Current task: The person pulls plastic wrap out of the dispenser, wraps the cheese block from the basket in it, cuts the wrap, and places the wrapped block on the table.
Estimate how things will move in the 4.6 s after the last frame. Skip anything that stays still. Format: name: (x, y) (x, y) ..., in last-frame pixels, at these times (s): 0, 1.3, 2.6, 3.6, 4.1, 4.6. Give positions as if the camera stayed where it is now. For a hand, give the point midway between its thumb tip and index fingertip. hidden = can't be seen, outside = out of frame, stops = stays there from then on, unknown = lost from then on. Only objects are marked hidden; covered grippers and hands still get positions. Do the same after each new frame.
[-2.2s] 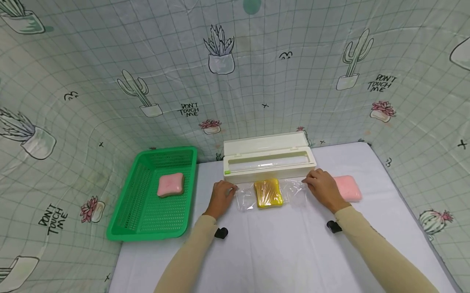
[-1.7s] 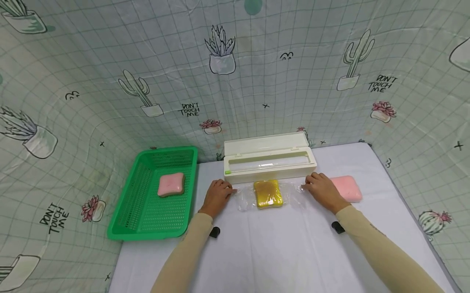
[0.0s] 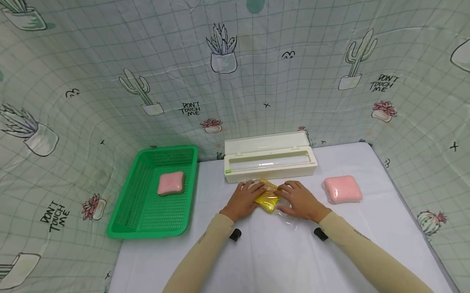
yellow cheese block: (267, 197) (268, 194) (268, 196) (266, 201) (266, 218) (268, 220)
clear plastic wrap sheet: (270, 201) (270, 201) (268, 195) (266, 200) (265, 215) (266, 217)
left hand: (265, 195) (269, 208) (264, 194) (266, 208) (265, 225) (256, 200)
right hand: (277, 198) (281, 205) (274, 190) (273, 206) (273, 223) (266, 200)

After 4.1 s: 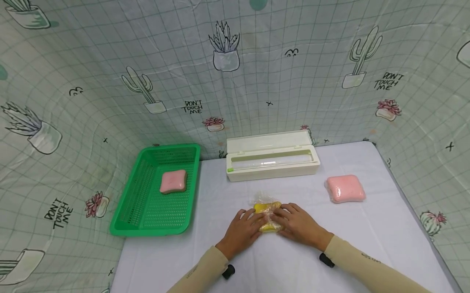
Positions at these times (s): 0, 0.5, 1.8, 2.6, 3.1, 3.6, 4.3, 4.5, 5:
left hand: (267, 224) (258, 199) (265, 206) (266, 217) (266, 218) (275, 226) (264, 208) (262, 206) (266, 214)
right hand: (275, 222) (268, 199) (276, 209) (276, 218) (277, 215) (278, 214) (276, 208) (273, 204) (271, 214)

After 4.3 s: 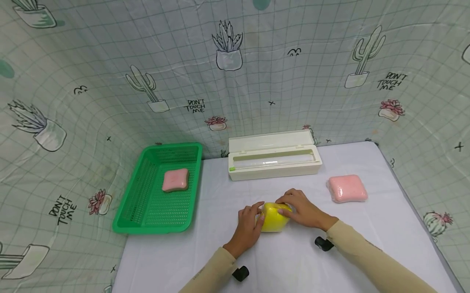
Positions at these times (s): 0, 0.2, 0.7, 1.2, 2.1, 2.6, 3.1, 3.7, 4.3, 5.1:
yellow cheese block: (274, 217) (273, 217) (270, 216) (270, 215) (293, 218) (324, 222) (349, 223) (358, 224) (355, 224) (352, 227)
left hand: (266, 207) (263, 206) (268, 214) (269, 214) (290, 217) (320, 221) (343, 223) (353, 225) (325, 217) (252, 178)
right hand: (277, 208) (275, 204) (272, 213) (275, 212) (297, 215) (328, 219) (352, 221) (359, 222) (353, 213) (314, 192)

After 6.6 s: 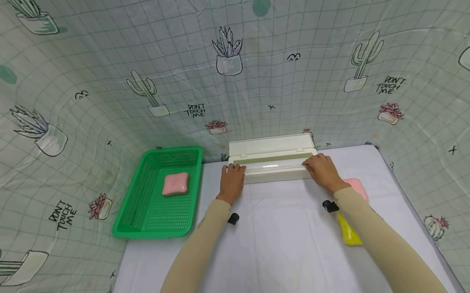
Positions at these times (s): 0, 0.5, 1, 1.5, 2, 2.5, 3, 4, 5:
clear plastic wrap sheet: (273, 167) (273, 166) (273, 165) (272, 166) (272, 165) (272, 164) (272, 163) (272, 158) (272, 151)
left hand: (246, 171) (243, 167) (242, 167) (240, 166) (242, 167) (241, 166) (239, 164) (234, 154) (229, 141)
right hand: (306, 165) (305, 162) (306, 161) (306, 160) (306, 160) (307, 159) (308, 157) (312, 145) (315, 130)

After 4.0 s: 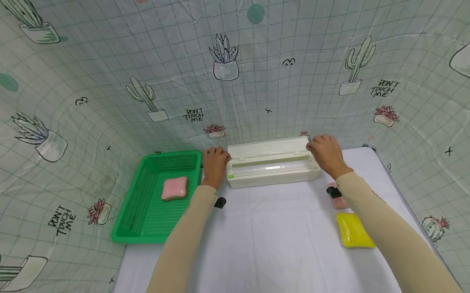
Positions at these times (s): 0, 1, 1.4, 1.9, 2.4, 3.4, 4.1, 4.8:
clear plastic wrap sheet: (269, 160) (269, 154) (269, 151) (269, 148) (269, 145) (269, 138) (268, 132) (268, 128)
left hand: (232, 157) (227, 144) (226, 140) (223, 134) (220, 128) (215, 115) (210, 106) (206, 97)
right hand: (309, 148) (312, 133) (312, 127) (312, 120) (314, 111) (317, 95) (320, 83) (323, 72)

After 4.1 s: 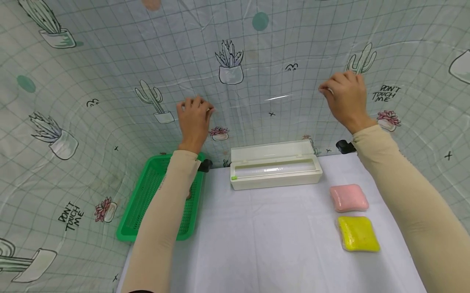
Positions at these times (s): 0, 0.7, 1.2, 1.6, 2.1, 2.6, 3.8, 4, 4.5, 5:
clear plastic wrap sheet: (271, 134) (271, 130) (270, 127) (271, 137) (274, 179) (277, 209) (276, 222) stops
left hand: (215, 108) (211, 100) (208, 96) (209, 115) (225, 190) (234, 243) (229, 256) (230, 256) (229, 258) (226, 259)
right hand: (322, 87) (325, 77) (325, 72) (331, 92) (327, 179) (324, 240) (326, 266) (324, 269) (321, 270) (321, 272)

